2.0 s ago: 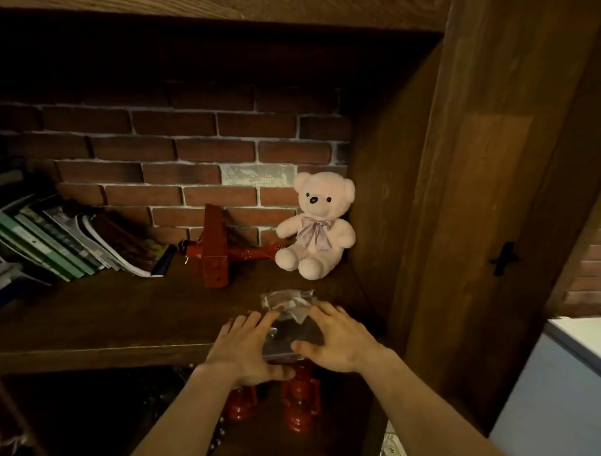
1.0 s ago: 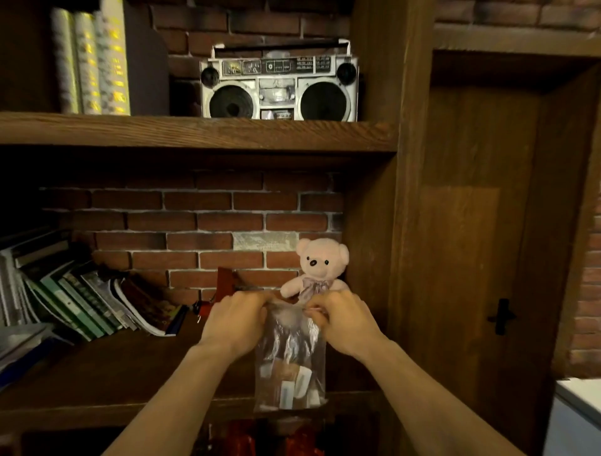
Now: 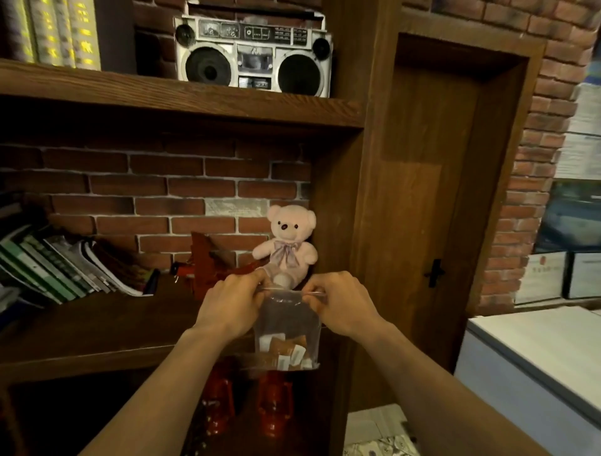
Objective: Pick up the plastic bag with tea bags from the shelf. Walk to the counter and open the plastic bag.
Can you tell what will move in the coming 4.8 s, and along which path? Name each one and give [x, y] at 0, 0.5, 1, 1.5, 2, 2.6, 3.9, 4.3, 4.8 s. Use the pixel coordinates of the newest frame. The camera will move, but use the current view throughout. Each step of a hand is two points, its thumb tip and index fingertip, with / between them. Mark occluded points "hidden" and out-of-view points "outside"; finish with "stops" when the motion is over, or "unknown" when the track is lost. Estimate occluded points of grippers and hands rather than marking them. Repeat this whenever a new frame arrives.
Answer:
clear plastic zip bag: [287, 329] [580, 438] hidden hidden hidden hidden hidden hidden hidden
bunch of orange and white tea bags: [285, 351] outside hidden hidden hidden hidden hidden hidden hidden
left hand: [264, 291]/[267, 291] [530, 350]/[542, 355] unknown
right hand: [306, 296]/[303, 297] outside/[592, 365] unknown

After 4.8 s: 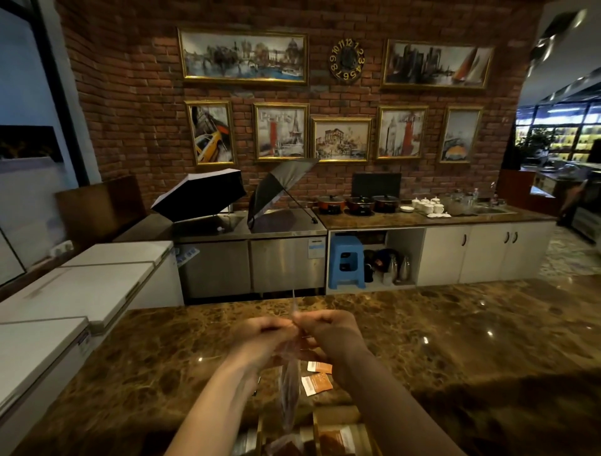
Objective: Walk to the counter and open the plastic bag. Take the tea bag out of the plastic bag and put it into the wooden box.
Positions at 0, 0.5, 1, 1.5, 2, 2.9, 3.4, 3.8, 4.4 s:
clear plastic zip bag: [290, 371] [289, 359] [285, 350] [285, 345] [287, 333] [293, 377] [291, 402] [291, 406] [292, 393]
bunch of orange and white tea bags: [290, 400] [290, 386] [285, 373] [288, 363] [270, 358] [327, 356] [302, 370] [301, 378] [297, 362]
left hand: [297, 332]/[297, 327] [299, 320]/[295, 318] [297, 323]/[290, 318] [251, 314]/[249, 317] [277, 289]/[276, 289] [254, 308]/[249, 312] [302, 364]/[297, 342] [300, 362]/[295, 358] [298, 342]/[292, 342]
right hand: [294, 316]/[292, 325] [294, 309]/[293, 317] [292, 312]/[287, 313] [322, 309]/[313, 319] [331, 336]/[318, 346] [338, 353]/[337, 349] [321, 359]/[319, 358] [315, 355]/[313, 359] [316, 333]/[313, 333]

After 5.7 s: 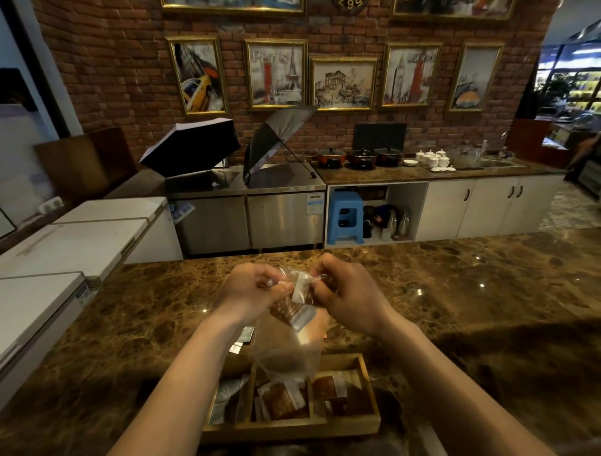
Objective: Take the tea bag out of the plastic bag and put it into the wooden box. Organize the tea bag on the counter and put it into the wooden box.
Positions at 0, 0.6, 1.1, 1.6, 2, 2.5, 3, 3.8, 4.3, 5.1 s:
clear plastic zip bag: [290, 334] [339, 347] [340, 305] [364, 283] [403, 281] [439, 368] [441, 379] [470, 376] stops
bunch of orange and white tea bags: [295, 305] [345, 402] stops
orange tea bag: [309, 334] [309, 334] [309, 334] [309, 334] [309, 334] [309, 334] [309, 334] [312, 336] [289, 315] [333, 373]
pair of orange tea bags: [353, 322] [353, 322] [353, 322] [353, 322] [353, 322] [353, 322] [353, 322] [349, 323] [312, 313] [351, 335]
left hand: [293, 284]/[288, 284] [336, 309]/[332, 308] [336, 330]/[321, 290] [341, 287]/[327, 264] [403, 269]/[379, 256] [459, 374]/[451, 340] [450, 372]/[441, 341] [312, 332]/[310, 325] [294, 318]/[284, 310] [333, 367]/[333, 353]
right hand: [311, 278]/[310, 278] [361, 302]/[356, 301] [378, 269]/[375, 269] [424, 270]/[438, 245] [474, 281]/[482, 262] [491, 374]/[491, 338] [489, 383]/[489, 387] [351, 323]/[348, 315] [308, 317]/[311, 310] [346, 335]/[348, 314]

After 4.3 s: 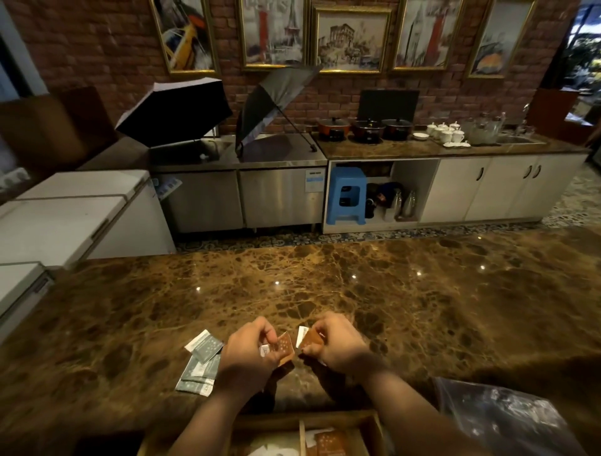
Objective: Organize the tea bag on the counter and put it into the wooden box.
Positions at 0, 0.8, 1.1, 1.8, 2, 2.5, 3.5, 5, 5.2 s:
orange tea bag: [279, 350] outside outside hidden hidden hidden hidden hidden hidden
pair of orange tea bags: [309, 338] [362, 385] [372, 430] outside outside outside stops
gray-green tea bags: [204, 346] [204, 346] [204, 346] [204, 346] [204, 346] [204, 346] [205, 349] [256, 355] [266, 355]
left hand: [285, 355]/[271, 347] [339, 447]/[338, 426] outside/[348, 453] outside outside/[346, 435] [258, 403]/[253, 400] [195, 377]/[190, 358] [207, 371]/[205, 360] [207, 372]/[205, 354]
right hand: [304, 347]/[308, 335] [356, 387]/[358, 355] [362, 443]/[354, 397] [343, 452]/[332, 418] [352, 453]/[340, 422] [316, 403]/[314, 389] [214, 368]/[220, 365] [250, 356]/[252, 327] [261, 355]/[268, 337]

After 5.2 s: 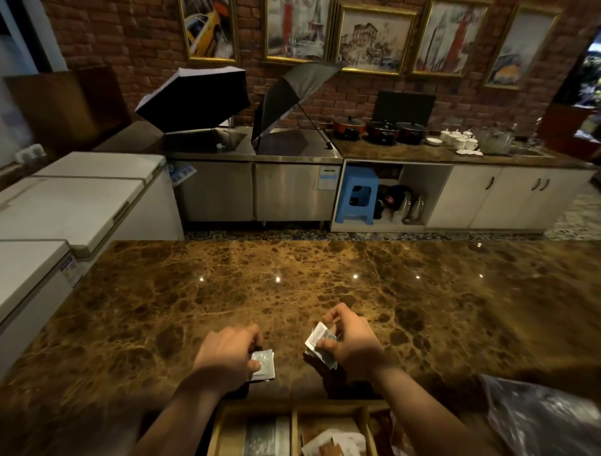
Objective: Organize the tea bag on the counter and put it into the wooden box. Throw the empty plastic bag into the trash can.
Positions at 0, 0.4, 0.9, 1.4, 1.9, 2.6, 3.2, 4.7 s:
clear plastic zip bag: [543, 417] [543, 417] [543, 417] [543, 417] [543, 417] [506, 410] [514, 413] outside
gray-green tea bags: [262, 365] [252, 353] [253, 443] outside outside outside hidden hidden
gray-green tea bags: [322, 344] [325, 353] [308, 393] [266, 433] outside outside hidden hidden
left hand: [264, 357]/[261, 339] [250, 353]/[247, 351] [260, 449]/[251, 408] outside/[244, 450] [239, 417]/[240, 392] [411, 395]/[403, 360] outside/[575, 400] outside
right hand: [319, 343]/[326, 327] [324, 346]/[325, 337] [308, 379]/[305, 366] [276, 399]/[267, 400] [323, 393]/[316, 370] [574, 424]/[563, 398] outside outside

